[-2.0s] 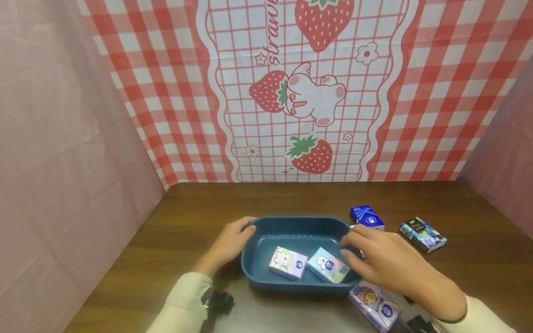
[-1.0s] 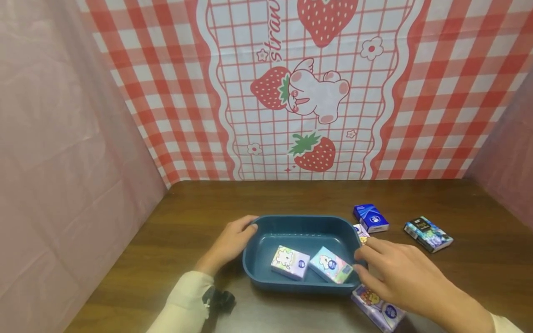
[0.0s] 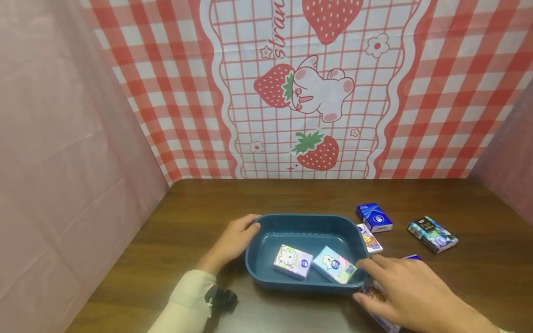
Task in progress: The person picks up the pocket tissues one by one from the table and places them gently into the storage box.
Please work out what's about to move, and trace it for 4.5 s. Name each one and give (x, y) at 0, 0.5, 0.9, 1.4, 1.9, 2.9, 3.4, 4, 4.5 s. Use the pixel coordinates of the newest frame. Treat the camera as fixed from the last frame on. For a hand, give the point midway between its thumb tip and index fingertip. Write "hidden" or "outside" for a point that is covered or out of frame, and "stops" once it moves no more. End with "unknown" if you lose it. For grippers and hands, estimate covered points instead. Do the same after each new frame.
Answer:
lavender cartoon tissue pack: (380, 306) (380, 306) (379, 306) (382, 304) (386, 299) (389, 293) (390, 291) (390, 288) (390, 286)
right hand: (359, 282) (356, 287) (356, 286) (357, 277) (364, 269) (369, 263) stops

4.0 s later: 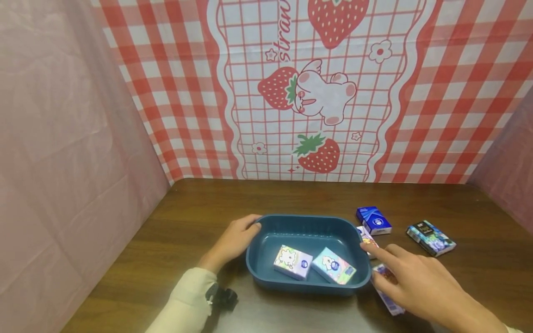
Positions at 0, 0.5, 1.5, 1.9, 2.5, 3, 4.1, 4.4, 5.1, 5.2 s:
lavender cartoon tissue pack: (388, 290) (388, 287) (387, 279) (387, 275) (385, 270) (386, 267) (385, 252) (380, 246) (375, 240) (375, 240)
right hand: (370, 262) (370, 261) (374, 259) (376, 256) (378, 252) (379, 249) (380, 235) (377, 229) (373, 224) (373, 224)

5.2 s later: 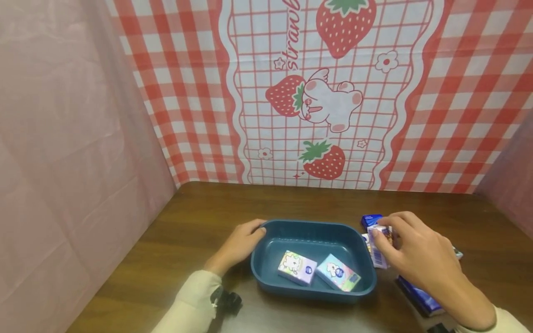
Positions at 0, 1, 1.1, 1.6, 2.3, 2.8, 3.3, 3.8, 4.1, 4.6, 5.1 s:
lavender cartoon tissue pack: (380, 247) (372, 246) (371, 246) (364, 245) (356, 245) (351, 246) (347, 246) (343, 246) (341, 245) (339, 244) (337, 243)
right hand: (378, 231) (370, 229) (369, 229) (363, 230) (356, 230) (351, 232) (347, 236) (345, 238) (343, 239) (339, 243) (337, 244)

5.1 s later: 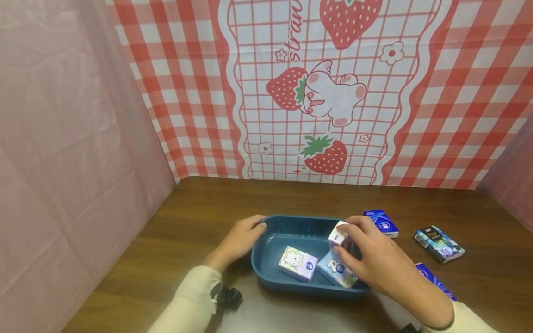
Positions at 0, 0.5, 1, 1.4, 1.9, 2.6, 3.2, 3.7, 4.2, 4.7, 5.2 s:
lavender cartoon tissue pack: (339, 240) (334, 238) (329, 236) (318, 240) stops
right hand: (339, 241) (335, 241) (331, 243) (331, 247) (335, 248) (339, 246) (354, 234) (362, 231) (371, 228) (382, 227) (390, 228)

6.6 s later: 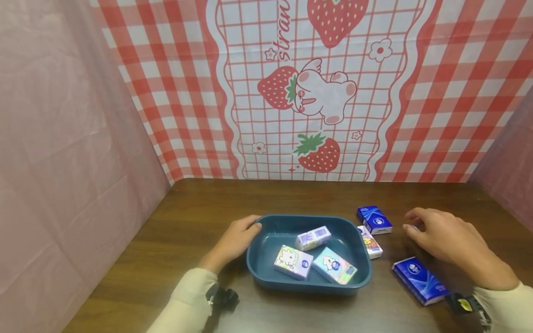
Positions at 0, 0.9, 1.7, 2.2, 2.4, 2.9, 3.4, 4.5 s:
black and blue floral tissue pack: (433, 237) (433, 237) (425, 232) stops
right hand: (407, 224) (417, 225) (422, 229) stops

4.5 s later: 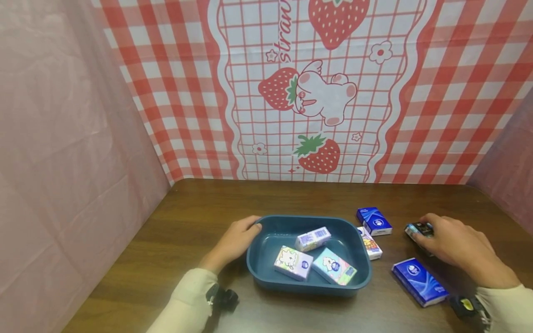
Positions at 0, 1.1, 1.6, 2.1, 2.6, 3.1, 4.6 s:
black and blue floral tissue pack: (421, 234) (417, 233) (414, 231) (411, 230) (408, 229) (406, 228) (402, 227)
right hand: (421, 229) (418, 225) (414, 223) (409, 222) (405, 220) (401, 218) (397, 218)

